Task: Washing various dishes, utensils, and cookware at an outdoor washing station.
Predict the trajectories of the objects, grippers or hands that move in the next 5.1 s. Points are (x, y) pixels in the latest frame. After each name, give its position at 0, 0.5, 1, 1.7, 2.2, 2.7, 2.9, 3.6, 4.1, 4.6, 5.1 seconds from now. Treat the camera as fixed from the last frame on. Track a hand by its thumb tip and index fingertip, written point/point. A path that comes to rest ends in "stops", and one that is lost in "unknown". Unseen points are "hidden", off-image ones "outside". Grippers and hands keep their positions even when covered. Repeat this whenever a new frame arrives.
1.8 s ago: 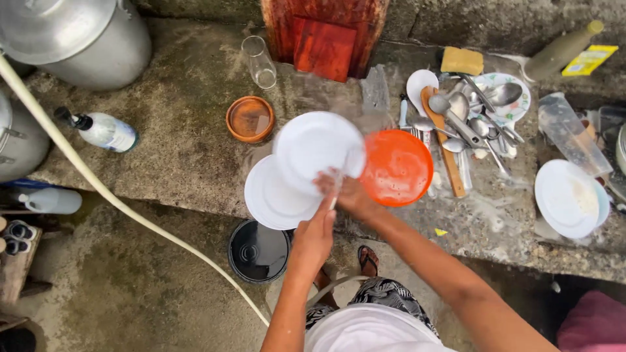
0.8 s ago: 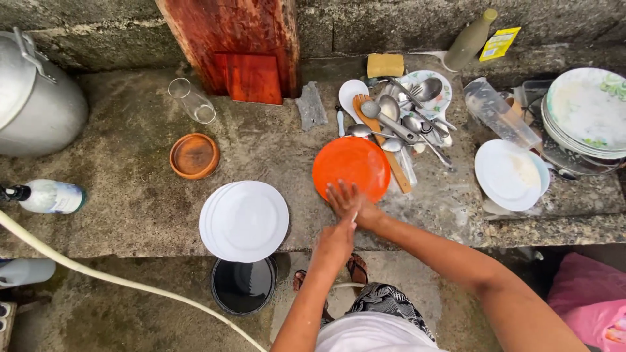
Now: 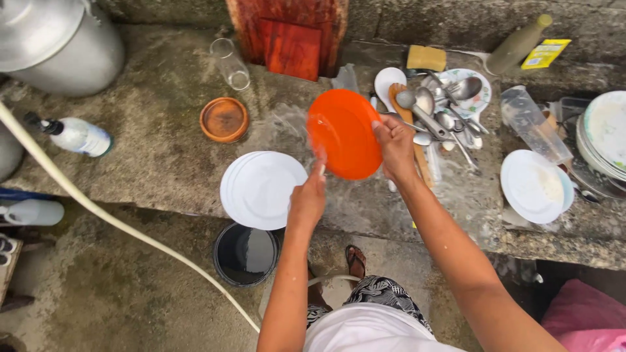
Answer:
cream water hose: (322, 170) (222, 194) (233, 169) (333, 193) (464, 211) (493, 188) (495, 198) (446, 197) (447, 181) (507, 184) (507, 184)
white plastic plate: (270, 190) (263, 182) (241, 154) (279, 163) stops
small stack of white plates: (260, 191) (263, 186) (246, 156) (277, 167) stops
orange plastic plate: (345, 134) (266, 174) (234, 154) (284, 156) stops
white plastic plate: (532, 186) (532, 186) (532, 186) (532, 186) (512, 190) (530, 189) (524, 191) (460, 184) (453, 179) (443, 185) (438, 191)
yellow sponge: (426, 58) (426, 58) (426, 58) (426, 58) (426, 58) (426, 58) (426, 58) (426, 58) (426, 58) (421, 63) (467, 180)
left hand: (324, 179)/(321, 153) (227, 198)/(217, 181) (232, 174)/(223, 154) (330, 200)/(343, 178) (470, 218)/(482, 205) (495, 202)/(503, 187) (505, 203)/(511, 189) (455, 201)/(458, 186) (459, 181)/(458, 162) (412, 63)/(416, 55) (449, 189)/(458, 179)
right hand: (371, 125)/(365, 119) (292, 183)/(300, 162) (255, 157)/(251, 134) (342, 157)/(351, 148) (494, 198)/(508, 190) (494, 201)/(512, 183) (493, 195)/(515, 178) (460, 227)/(448, 210) (453, 219)/(434, 211) (473, 198)/(479, 193) (465, 208)/(475, 197)

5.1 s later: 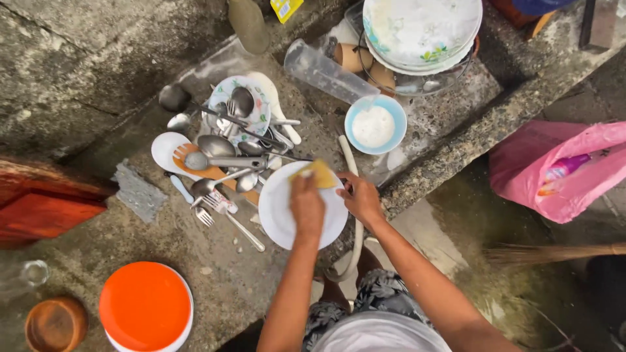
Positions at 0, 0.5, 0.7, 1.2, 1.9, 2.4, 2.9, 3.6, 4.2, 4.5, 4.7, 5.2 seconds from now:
cream water hose: (348, 156) (348, 156) (348, 156) (348, 156) (290, 201) (278, 256) (322, 241) (317, 159) (260, 212) (244, 248) (231, 275) (188, 344)
white plastic plate: (302, 205) (306, 202) (300, 203) (303, 205) (298, 206) (297, 205) (303, 183) (294, 149) (241, 186) (240, 216) (197, 237) (148, 304)
yellow sponge: (316, 175) (313, 218) (307, 181) (324, 210) (215, 211) stops
left hand: (310, 194)/(310, 178) (304, 222)/(309, 206) (308, 221)/(312, 205) (316, 222)/(321, 207) (294, 210)/(277, 188) (277, 263)/(275, 241) (318, 254)/(324, 228) (311, 179)/(307, 152) (262, 231)/(253, 207) (246, 262)/(232, 240) (232, 287)/(219, 264) (190, 345)/(177, 325)
right hand: (340, 192)/(340, 176) (340, 187)/(338, 173) (340, 188)/(337, 175) (341, 186)/(337, 174) (292, 262)/(285, 238) (279, 216)/(275, 189) (328, 215)/(306, 200) (312, 114)/(311, 121) (275, 167)/(265, 148) (270, 175)/(260, 171) (235, 225)/(222, 211) (201, 297)/(183, 303)

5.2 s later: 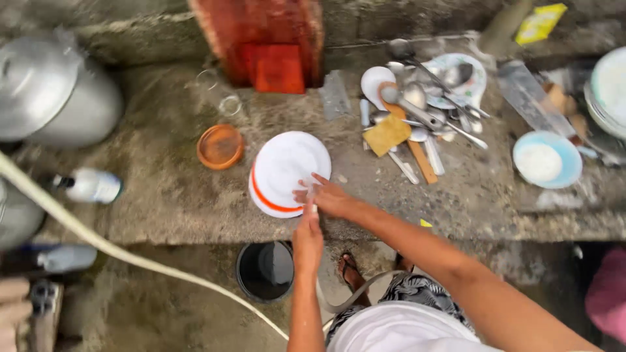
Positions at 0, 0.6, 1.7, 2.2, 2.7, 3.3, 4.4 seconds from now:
cream water hose: (314, 209) (484, 199) (570, 151) (585, 124) (514, 149) (483, 117) (470, 161)
green floral plate: (612, 86) (612, 86) (622, 104) (562, 84) (548, 73) (481, 128) (461, 110)
left hand: (311, 214)/(306, 195) (489, 199)/(493, 193) (580, 152)/(578, 136) (598, 123)/(597, 104) (513, 144)/(511, 144) (483, 122)/(481, 106) (471, 168)/(468, 147)
right hand: (311, 198)/(297, 193) (479, 184)/(491, 165) outside (623, 88)/(611, 87) (571, 106)/(578, 81) (493, 163)/(473, 167) (462, 142)/(452, 134)

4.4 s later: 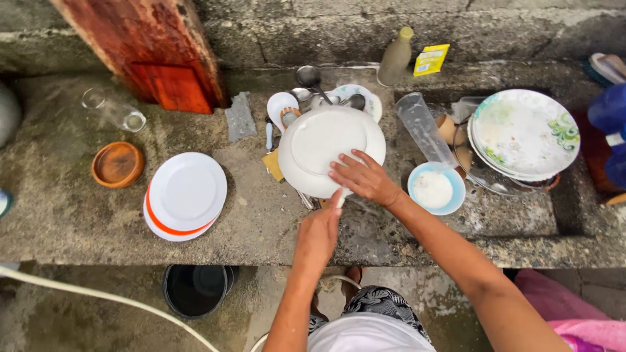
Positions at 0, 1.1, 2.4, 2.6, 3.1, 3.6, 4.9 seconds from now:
cream water hose: (340, 200) (202, 219) (452, 180) (467, 194) (448, 147) (396, 207) (347, 231)
green floral plate: (332, 152) (190, 191) hidden hidden (181, 198) stops
green floral plate: (525, 132) (525, 132) (494, 153) (502, 156) (472, 134) (414, 157) (348, 200)
left hand: (334, 208)/(336, 188) (198, 224)/(199, 207) (449, 183)/(451, 172) (462, 195)/(466, 184) (444, 161)/(448, 133) (389, 214)/(397, 192) (343, 238)/(351, 222)
right hand: (343, 180)/(330, 172) (240, 194)/(247, 176) (484, 193)/(484, 180) (484, 187)/(487, 180) (517, 141)/(516, 142) (472, 166)/(468, 167) (370, 210)/(382, 190)

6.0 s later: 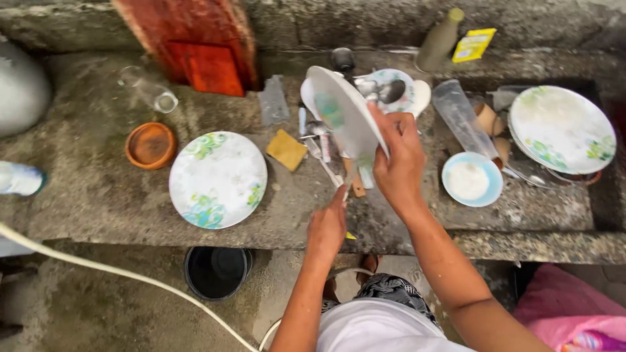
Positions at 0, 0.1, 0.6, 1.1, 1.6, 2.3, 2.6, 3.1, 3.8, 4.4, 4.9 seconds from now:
cream water hose: (345, 195) (319, 206) (282, 210) (442, 183) (484, 150) (575, 130) (483, 130) (472, 150) (359, 189) (293, 225) (439, 191)
green floral plate: (347, 117) (302, 136) (224, 170) (214, 181) (214, 181) (214, 181) (214, 181) (214, 181) (214, 181) hidden hidden
green floral plate: (562, 128) (562, 128) (562, 128) (562, 128) (517, 137) (529, 111) (499, 118) (415, 127) (358, 140) (221, 181) (190, 186)
left hand: (343, 205)/(343, 187) (318, 213)/(318, 197) (282, 217)/(281, 198) (434, 191)/(443, 177) (487, 155)/(485, 149) (577, 137)/(579, 118) (486, 134)/(485, 122) (467, 159)/(466, 139) (357, 197)/(358, 178) (299, 214)/(298, 205) (435, 195)/(442, 185)
right hand: (385, 146)/(371, 109) (347, 136)/(341, 104) (269, 157)/(270, 141) (452, 157)/(450, 158) (511, 179)/(509, 167) (617, 109)/(610, 111) (607, 111)/(597, 107) (485, 124)/(481, 122) (384, 170)/(379, 169) (237, 219)/(232, 210) (446, 152)/(445, 151)

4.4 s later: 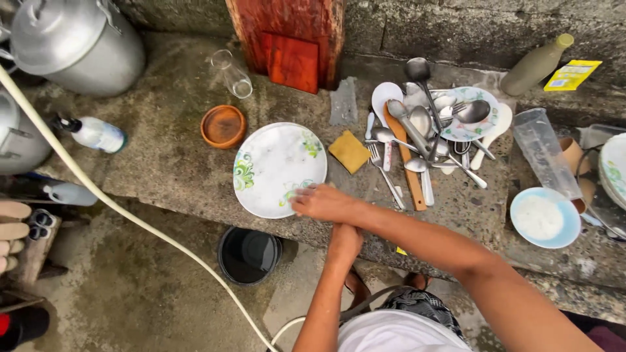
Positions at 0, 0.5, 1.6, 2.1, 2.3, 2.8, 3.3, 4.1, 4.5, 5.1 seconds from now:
cream water hose: (350, 227) (524, 226) outside (590, 215) (565, 199) (388, 203) (456, 218) outside outside outside
green floral plate: (280, 169) (249, 169) (249, 169) (249, 169) (249, 169) (249, 169) hidden hidden hidden hidden
green floral plate: (616, 168) (616, 168) outside (559, 155) (492, 151) (294, 164) (267, 177) stops
left hand: (360, 217)/(359, 208) (520, 229)/(528, 220) outside (587, 219)/(585, 203) (560, 207)/(561, 189) (391, 211)/(385, 198) (458, 220)/(459, 212) outside outside outside
right hand: (301, 209)/(297, 200) (529, 185)/(527, 184) outside outside (584, 161)/(578, 159) (329, 212)/(323, 207) (446, 171)/(436, 172) (610, 182)/outside outside outside

